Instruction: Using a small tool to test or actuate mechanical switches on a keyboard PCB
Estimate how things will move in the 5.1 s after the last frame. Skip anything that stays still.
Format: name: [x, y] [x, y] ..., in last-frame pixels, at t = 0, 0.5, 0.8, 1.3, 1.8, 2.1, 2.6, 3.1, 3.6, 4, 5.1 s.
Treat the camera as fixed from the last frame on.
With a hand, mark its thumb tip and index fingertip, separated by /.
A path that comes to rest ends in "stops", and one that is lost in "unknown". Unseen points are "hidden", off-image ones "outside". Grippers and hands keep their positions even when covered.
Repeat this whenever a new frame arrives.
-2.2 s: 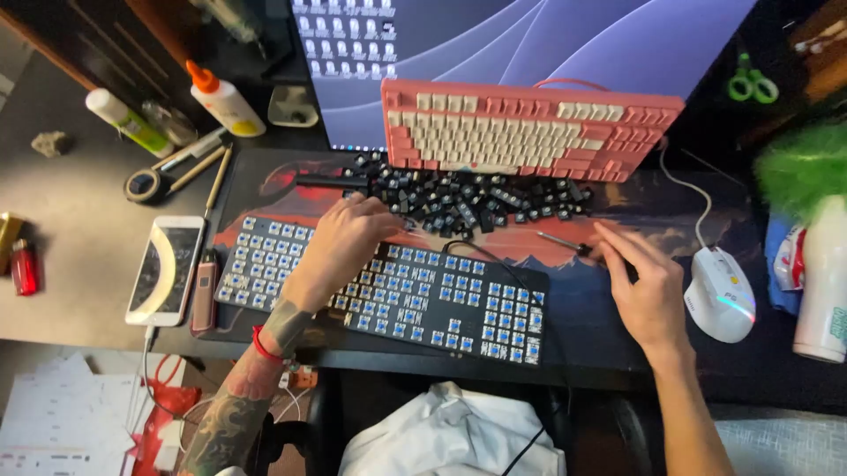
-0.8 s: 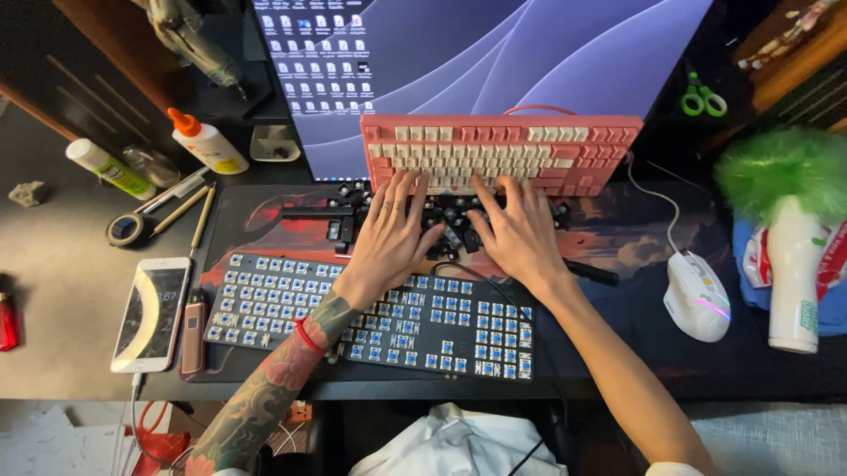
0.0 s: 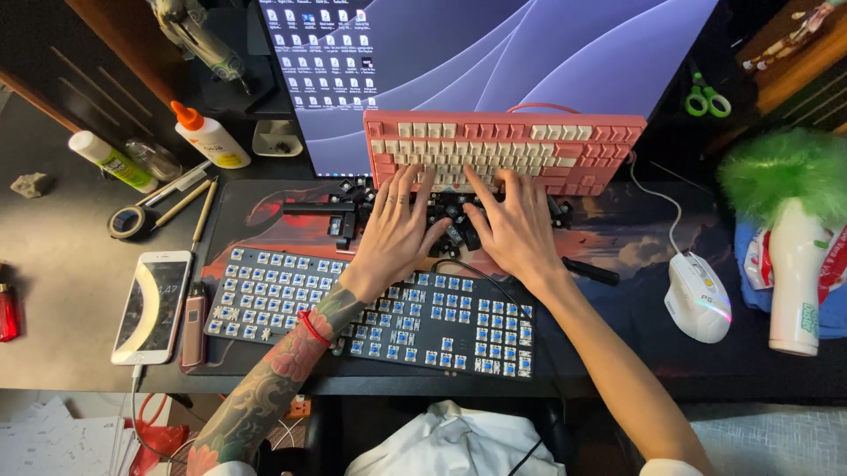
right hand: [466, 203]/[469, 172] [463, 213]/[461, 191] [456, 208]/[455, 186] [457, 203]/[456, 171] [451, 217]/[450, 192] [474, 201]/[481, 170] [480, 206]/[488, 186] [451, 210]/[455, 191] [459, 201]/[463, 176] [459, 213]/[464, 193] [459, 208]/[456, 175]

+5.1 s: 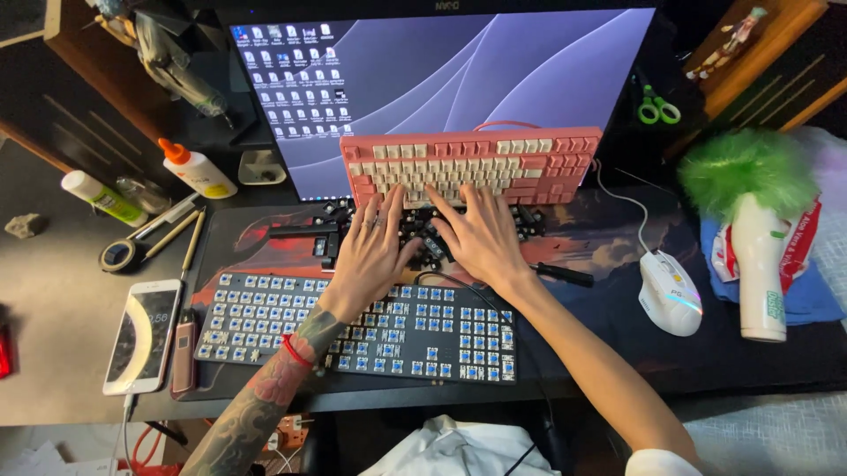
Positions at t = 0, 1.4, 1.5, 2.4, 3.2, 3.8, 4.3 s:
right hand: [434, 220]/[429, 189] [458, 229]/[457, 206] [456, 227]/[458, 205] [461, 226]/[460, 201] [481, 228]/[486, 199] [467, 227]/[469, 195] [473, 226]/[473, 193]

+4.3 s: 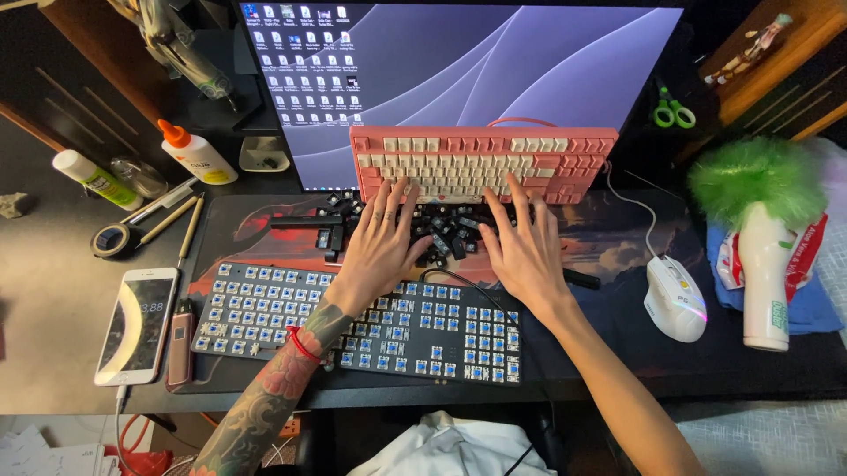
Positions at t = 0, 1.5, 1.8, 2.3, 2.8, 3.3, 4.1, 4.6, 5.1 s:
right hand: [483, 226]/[485, 192] [458, 227]/[460, 196] [456, 228]/[454, 202] [463, 233]/[463, 205] [462, 232]/[464, 205] [462, 231]/[461, 202] [458, 228]/[455, 203] [464, 234]/[465, 203] [492, 229]/[500, 198]

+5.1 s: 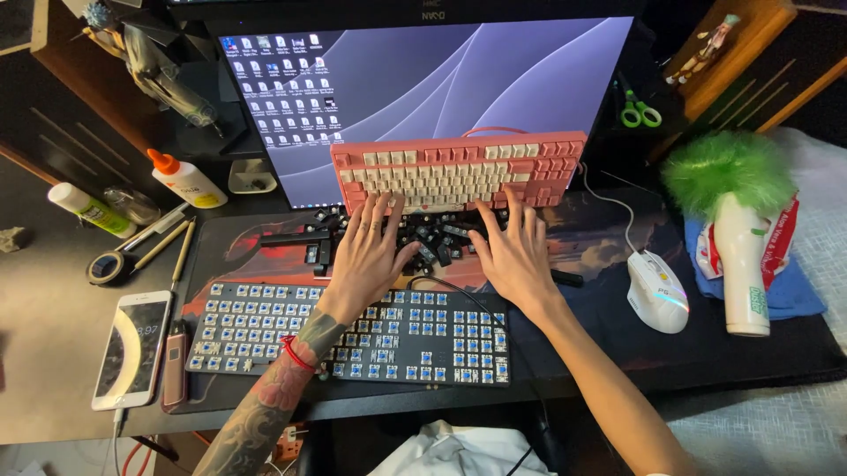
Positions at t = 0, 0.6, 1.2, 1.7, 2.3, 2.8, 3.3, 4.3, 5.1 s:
right hand: [472, 233]/[479, 204] [470, 232]/[480, 202] [446, 232]/[447, 205] [436, 230]/[434, 204] [454, 231]/[455, 212] [451, 227]/[448, 200] [439, 227]/[434, 195] [445, 235]/[442, 205] [442, 237]/[440, 214]

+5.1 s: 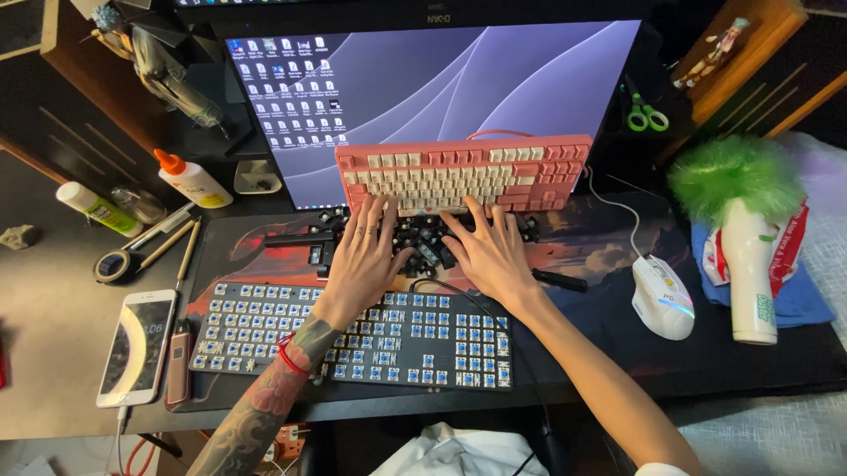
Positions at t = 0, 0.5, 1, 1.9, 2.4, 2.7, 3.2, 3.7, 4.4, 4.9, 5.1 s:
left hand: [415, 248]/[397, 199] [421, 253]/[402, 205] [423, 253]/[408, 202] [395, 276]/[385, 249] [412, 260]/[398, 224] [423, 241]/[402, 195] [423, 239]/[399, 191] [423, 246]/[402, 200] stops
right hand: [445, 240]/[444, 217] [445, 240]/[441, 216] [432, 244]/[427, 217] [501, 230]/[505, 196] [486, 235]/[494, 204] [453, 244]/[448, 218] [444, 244]/[445, 216] [456, 234]/[455, 204] [447, 226]/[444, 192] [451, 235]/[449, 198] [448, 237]/[446, 208]

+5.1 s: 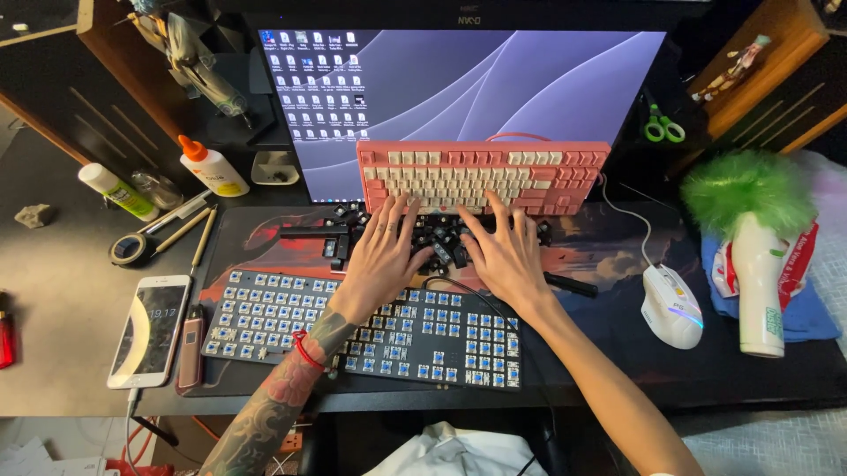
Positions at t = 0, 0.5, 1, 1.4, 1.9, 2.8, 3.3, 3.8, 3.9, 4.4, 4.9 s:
right hand: [464, 237]/[463, 208] [447, 235]/[442, 208] [433, 221]/[429, 190] [457, 236]/[455, 217] [453, 229]/[451, 209] [463, 230]/[462, 209] [437, 224]/[434, 200] [450, 235]/[445, 214] [451, 233]/[446, 212] [452, 237]/[455, 221] [456, 236]/[459, 219]

